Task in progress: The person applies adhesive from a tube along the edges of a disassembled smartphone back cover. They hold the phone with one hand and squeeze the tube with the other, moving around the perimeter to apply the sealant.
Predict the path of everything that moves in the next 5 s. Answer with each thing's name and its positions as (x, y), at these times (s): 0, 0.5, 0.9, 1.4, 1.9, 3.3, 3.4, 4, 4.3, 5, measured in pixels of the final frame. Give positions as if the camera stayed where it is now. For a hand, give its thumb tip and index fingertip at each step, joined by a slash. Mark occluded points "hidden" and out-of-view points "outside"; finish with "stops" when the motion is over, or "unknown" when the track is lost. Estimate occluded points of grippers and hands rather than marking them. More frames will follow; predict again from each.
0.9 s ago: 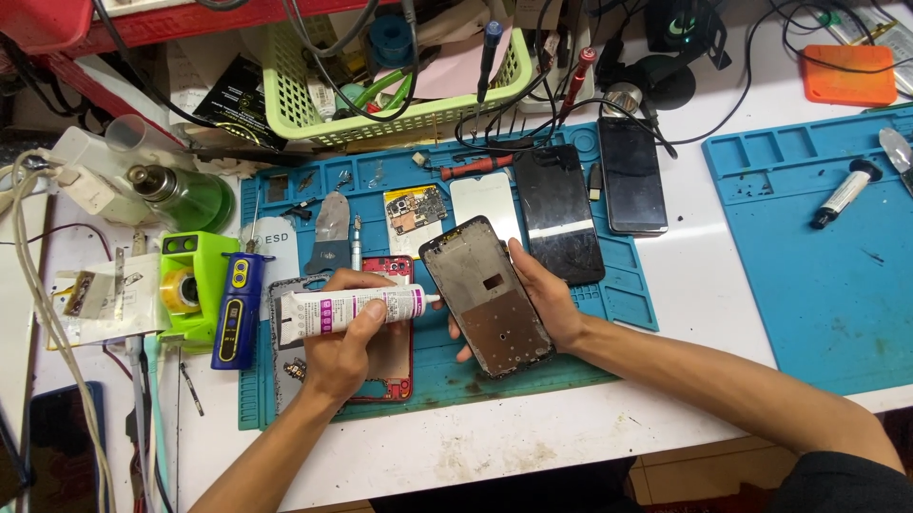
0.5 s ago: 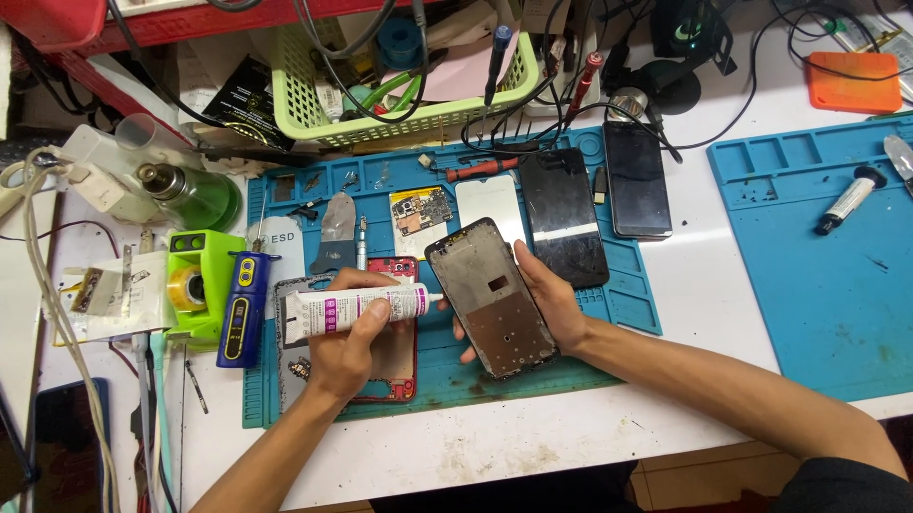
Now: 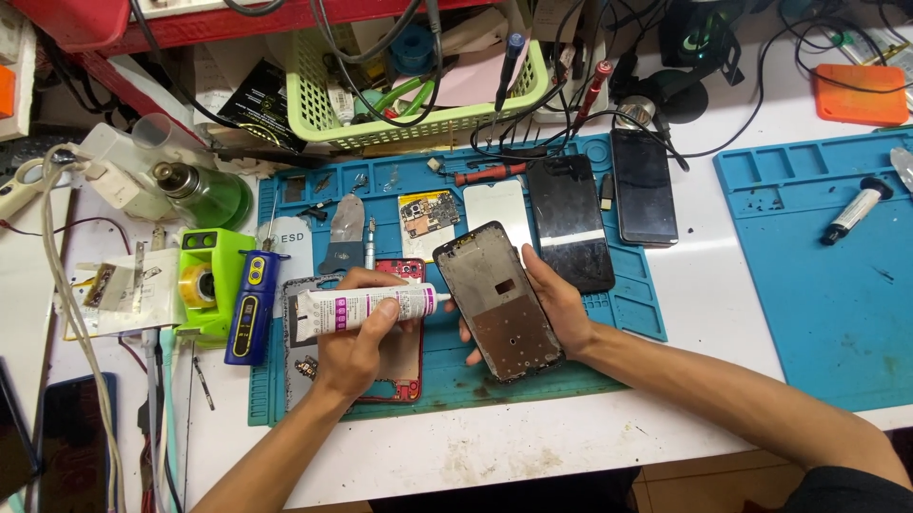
white and magenta adhesive tube: (369, 306) (364, 304) (384, 322) (388, 316) (392, 321) (391, 329) (392, 329) (391, 325) stops
left hand: (393, 304)/(402, 288) (388, 301)/(397, 284) (395, 317)/(418, 308) (404, 308)/(417, 301) (409, 316)/(419, 307) (407, 324)/(415, 309) (409, 325)/(416, 311) (405, 321)/(413, 307) stops
right hand: (524, 242)/(444, 280) (522, 238)/(444, 280) (527, 240)/(453, 271) (536, 238)/(460, 268) (531, 249)/(462, 264) (535, 243)/(457, 272) stops

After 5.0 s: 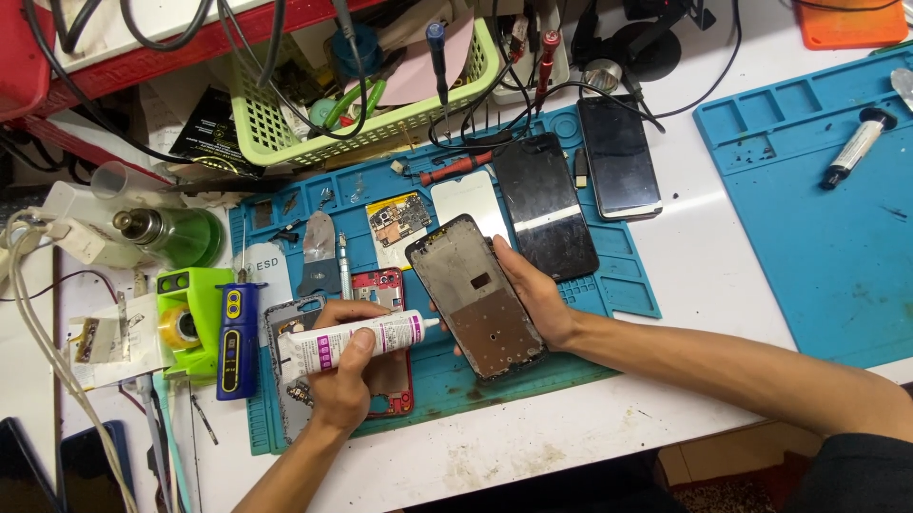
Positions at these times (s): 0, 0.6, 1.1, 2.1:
white and magenta adhesive tube: (357, 341) (353, 336) (365, 350) (402, 377)
left hand: (369, 336)/(381, 316) (364, 331)/(374, 314) (376, 344)/(388, 328) (424, 374)/(436, 359)

